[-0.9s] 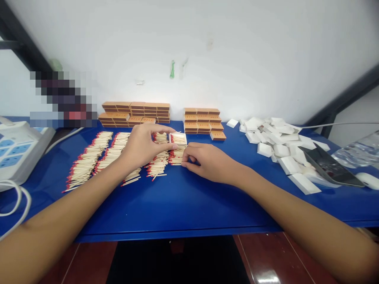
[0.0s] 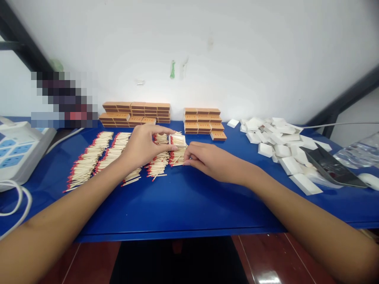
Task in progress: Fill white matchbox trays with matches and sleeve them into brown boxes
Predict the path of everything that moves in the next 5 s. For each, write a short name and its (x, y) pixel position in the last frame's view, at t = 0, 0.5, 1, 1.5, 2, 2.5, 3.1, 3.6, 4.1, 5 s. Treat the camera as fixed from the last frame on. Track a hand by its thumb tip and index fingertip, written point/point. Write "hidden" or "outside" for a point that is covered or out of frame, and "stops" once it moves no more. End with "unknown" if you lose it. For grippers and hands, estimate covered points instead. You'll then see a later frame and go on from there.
white matchbox tray with matches: (178, 140) (182, 146) (179, 141) (180, 142) (181, 146) (185, 150) (184, 148) (186, 150) (181, 144) (179, 141)
small bunch of red-tipped matches: (179, 163) (183, 142) hidden hidden hidden hidden hidden hidden hidden hidden
left hand: (178, 146)/(176, 134) (181, 154)/(180, 138) (179, 147)/(177, 135) (180, 148)/(177, 136) (183, 152)/(179, 139) (188, 158)/(183, 143) (185, 156)/(182, 140) (188, 160)/(184, 145) (184, 150)/(179, 138) (182, 146)/(175, 135)
right hand: (187, 160)/(189, 165) (191, 144)/(192, 146) (192, 169)/(187, 169) (192, 174)/(196, 177) (190, 152)/(193, 156) (189, 148)/(190, 151) (190, 148)/(191, 151) (189, 148)/(192, 150) (189, 147)/(193, 150) (190, 159)/(193, 163)

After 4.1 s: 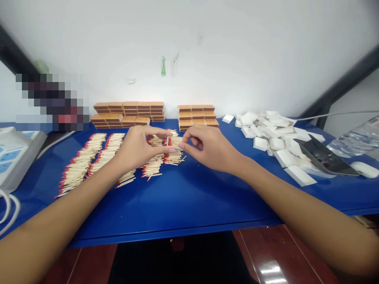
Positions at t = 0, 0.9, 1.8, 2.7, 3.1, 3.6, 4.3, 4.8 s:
right hand: (183, 146)/(188, 148) (185, 157)/(188, 161) (177, 165)/(181, 168) (186, 150)/(189, 153) (186, 159)/(190, 162) (179, 162)/(183, 163) (178, 169)/(181, 169) (184, 144)/(187, 146)

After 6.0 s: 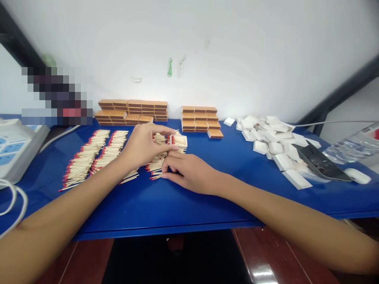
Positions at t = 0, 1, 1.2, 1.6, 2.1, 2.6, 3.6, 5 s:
white matchbox tray with matches: (179, 140) (178, 142) (176, 142) (181, 145) (184, 146) (177, 138) (176, 138) (183, 145)
red-tipped match: (157, 177) (161, 180) (169, 168) hidden hidden hidden hidden hidden
red-tipped match: hidden (160, 177) (165, 173) (172, 167) (172, 167) (172, 167) (172, 167) hidden
left hand: (178, 146)/(177, 135) (177, 148)/(174, 135) (175, 149)/(174, 136) (182, 150)/(178, 137) (185, 152)/(180, 139) (180, 143)/(173, 133) (179, 144)/(173, 133) (183, 152)/(179, 138)
right hand: (164, 175)/(166, 176) (167, 178)/(170, 179) (176, 164)/(178, 166) (190, 140)/(191, 142) (187, 143)/(190, 145) (180, 160)/(178, 161) (184, 154)/(182, 158) (188, 144)/(190, 145)

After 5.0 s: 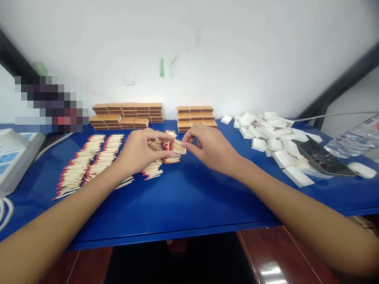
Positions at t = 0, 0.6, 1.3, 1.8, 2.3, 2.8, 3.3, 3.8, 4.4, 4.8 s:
white matchbox tray with matches: (178, 147) (178, 148) (179, 148) (180, 150) (180, 151) (179, 150) (179, 150) (177, 146) (171, 140) (170, 138)
left hand: (178, 154)/(174, 139) (180, 156)/(175, 142) (182, 157)/(176, 143) (181, 160)/(178, 144) (183, 160)/(178, 146) (180, 158)/(177, 144) (180, 157)/(176, 143) (177, 153)/(173, 139) (176, 146)/(167, 135) (175, 143)/(166, 133)
right hand: (183, 145)/(186, 146) (183, 147)/(184, 147) (183, 147)/(184, 149) (183, 146)/(186, 146) (182, 148)/(183, 147) (182, 147)/(184, 146) (184, 146)/(185, 145) (183, 144)/(186, 145) (183, 150)/(184, 153) (182, 161)/(183, 159)

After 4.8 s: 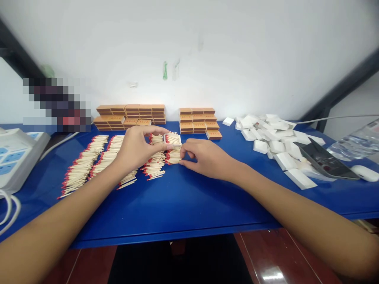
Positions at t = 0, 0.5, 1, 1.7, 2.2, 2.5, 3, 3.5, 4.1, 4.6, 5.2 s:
white matchbox tray with matches: (173, 140) (173, 140) (173, 141) (172, 141) (176, 146) (178, 147) (173, 139) (174, 140) (171, 140) (175, 142) (176, 144)
left hand: (178, 145)/(169, 135) (178, 145)/(169, 135) (178, 146)/(170, 136) (177, 147)/(170, 136) (180, 151)/(174, 139) (180, 154)/(175, 141) (178, 145)/(169, 135) (179, 146)/(170, 136) (176, 145)/(167, 135) (180, 148)/(172, 137) (183, 152)/(173, 139)
right hand: (184, 162)/(185, 160) (184, 160)/(185, 161) (185, 160)/(185, 162) (188, 146)/(189, 147) (188, 148)/(188, 149) (188, 146)/(188, 149) (185, 155)/(186, 156) (183, 162)/(185, 164) (184, 155)/(189, 157) (185, 145)/(188, 147) (187, 148)/(187, 150)

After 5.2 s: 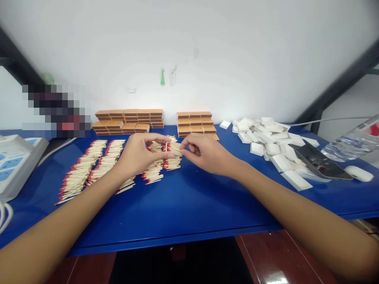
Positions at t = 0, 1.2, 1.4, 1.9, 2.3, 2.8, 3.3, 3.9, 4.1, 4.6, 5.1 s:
white matchbox tray with matches: (174, 148) (177, 151) (177, 151) (177, 150) (176, 147) (175, 146) (176, 142) (177, 138) (175, 141) (160, 131) (163, 134)
left hand: (180, 156)/(171, 143) (181, 159)/(174, 146) (180, 158)/(174, 146) (181, 158)/(174, 145) (178, 155)/(172, 143) (176, 152)/(171, 140) (149, 128)/(148, 123) (168, 146)/(167, 129) (174, 148)/(170, 139) (160, 137)/(155, 133) (161, 141)/(157, 137)
right hand: (185, 151)/(185, 154) (184, 153)/(184, 155) (182, 153)/(183, 155) (181, 153)/(180, 156) (179, 150)/(181, 139) (179, 156)/(179, 146) (180, 150)/(182, 141) (181, 146)/(181, 137) (180, 150)/(176, 139) (174, 145)/(175, 146) (178, 143)/(179, 146)

